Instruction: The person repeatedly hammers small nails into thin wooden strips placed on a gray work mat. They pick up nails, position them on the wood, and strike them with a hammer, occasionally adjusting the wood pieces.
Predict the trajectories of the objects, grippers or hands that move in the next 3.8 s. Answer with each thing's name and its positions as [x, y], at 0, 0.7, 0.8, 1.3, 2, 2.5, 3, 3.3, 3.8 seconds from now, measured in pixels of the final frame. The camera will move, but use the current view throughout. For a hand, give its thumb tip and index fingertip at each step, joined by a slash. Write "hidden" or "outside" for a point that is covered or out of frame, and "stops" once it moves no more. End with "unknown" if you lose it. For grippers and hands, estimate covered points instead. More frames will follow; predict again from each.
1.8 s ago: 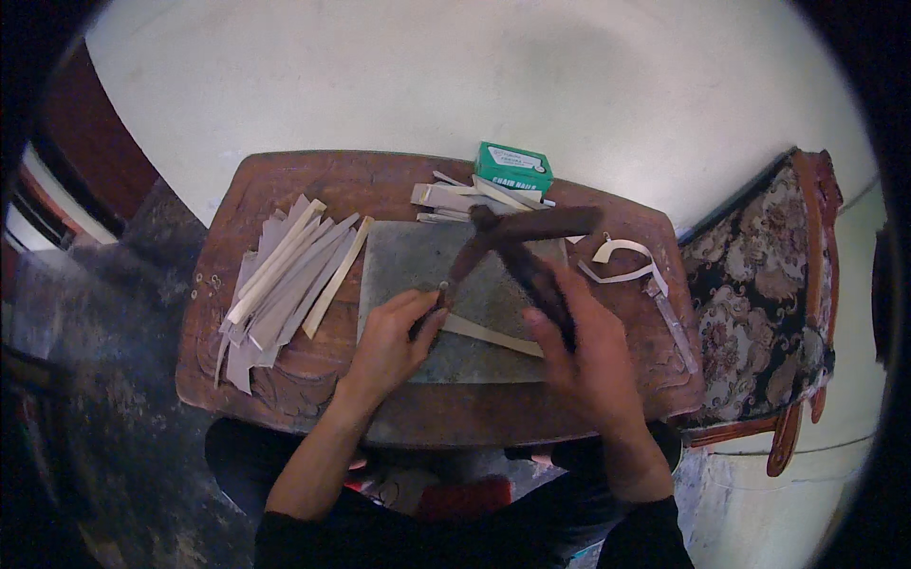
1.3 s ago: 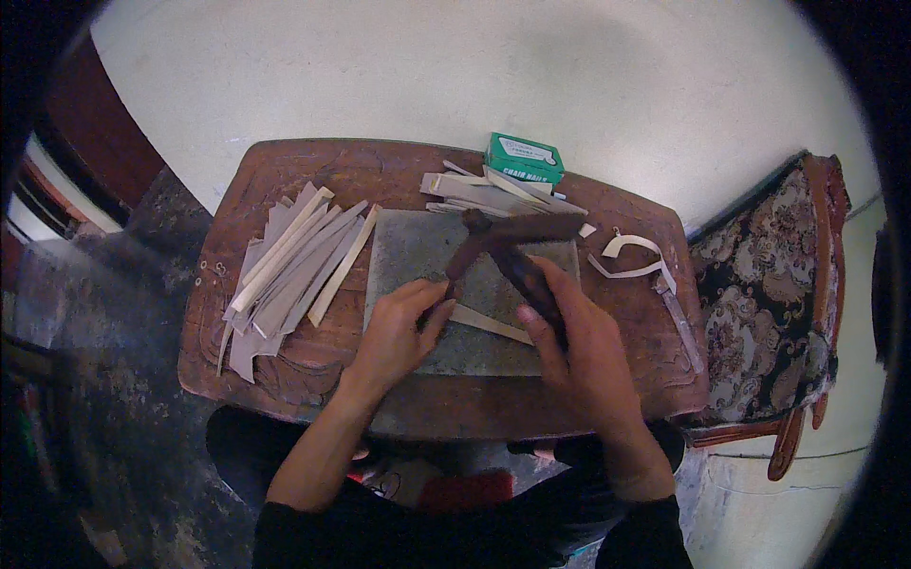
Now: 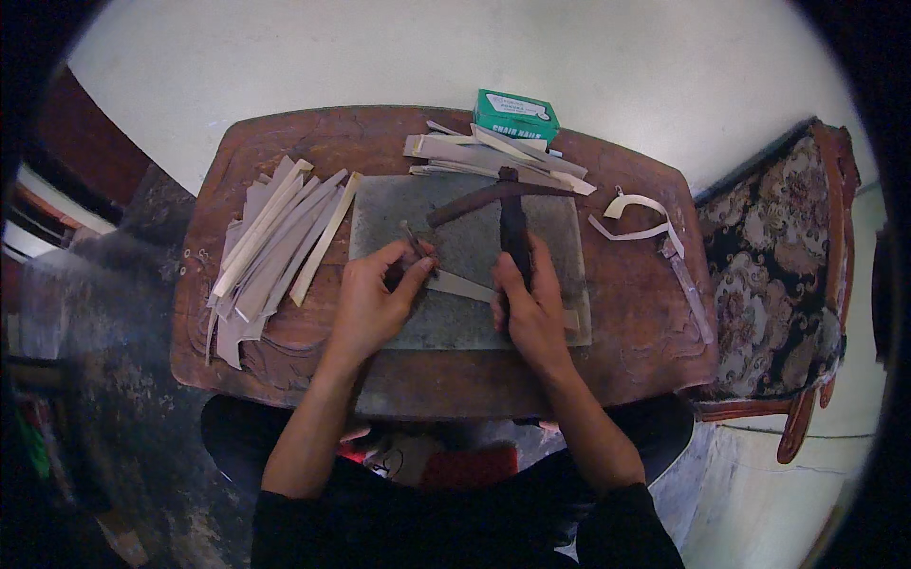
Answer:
dark-handled hammer: [512, 220] [511, 221] [512, 220] [538, 209] [513, 224] [514, 231] [521, 211] stops
small metal punch: [414, 243] [427, 249] [431, 251] [444, 257] [443, 262] [443, 263] [424, 241] stops
left hand: [425, 264]/[426, 260] [434, 273]/[431, 263] [438, 274]/[435, 259] [445, 278]/[442, 260] [445, 278]/[443, 259] [445, 278]/[441, 261] [431, 267]/[430, 261] [437, 269]/[437, 255] [436, 272]/[435, 261]
right hand: [501, 256]/[504, 234] [498, 255]/[502, 233] [500, 254]/[503, 233] [542, 274]/[559, 218] [532, 290]/[543, 231] [535, 293]/[548, 233] [514, 240]/[510, 227] stops

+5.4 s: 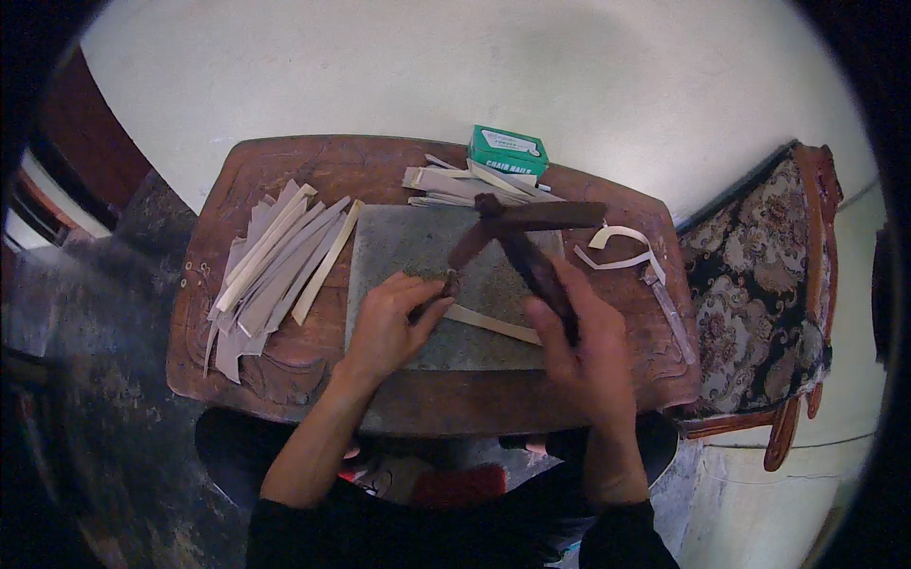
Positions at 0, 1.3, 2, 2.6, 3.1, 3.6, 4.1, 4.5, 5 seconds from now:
dark-handled hammer: [521, 248] [513, 241] [512, 241] [556, 231] [526, 254] [529, 259] [537, 254] [526, 232] [519, 240]
small metal punch: [448, 283] [429, 266] [438, 275] [455, 282] [455, 290] [457, 289] [458, 285] [440, 274] [434, 270]
left hand: [448, 307]/[442, 289] [441, 290]/[438, 281] [441, 295]/[439, 281] [452, 305]/[451, 289] [458, 306]/[453, 291] [456, 305]/[452, 291] [454, 306]/[452, 291] [447, 297]/[443, 283] [448, 293]/[447, 283]
right hand: [539, 303]/[553, 249] [508, 270]/[505, 252] [508, 268]/[505, 252] [554, 282]/[563, 247] [546, 306]/[555, 250] [547, 313]/[556, 259] [540, 312]/[551, 264] [522, 263]/[516, 252] [516, 267]/[510, 253]

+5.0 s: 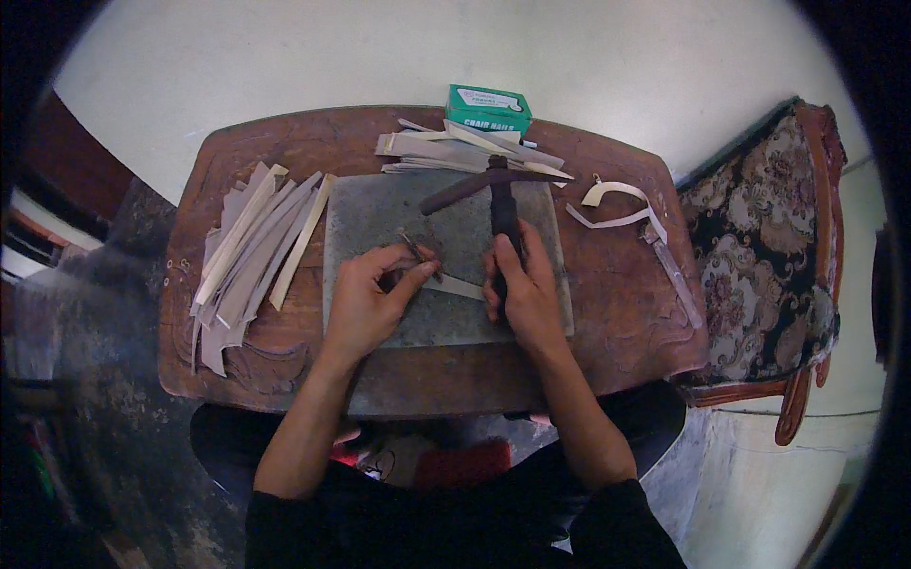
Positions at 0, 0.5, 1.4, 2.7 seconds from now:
dark-handled hammer: [503, 208] [501, 208] [534, 214] [520, 211]
small metal punch: [413, 246] [417, 254] [449, 260] [447, 262]
left hand: [430, 270]/[428, 259] [430, 273]/[428, 263] [443, 283]/[441, 262] [445, 284]/[440, 270]
right hand: [500, 237]/[495, 222] [497, 237]/[493, 225] [539, 283]/[553, 218] [527, 273]/[538, 228]

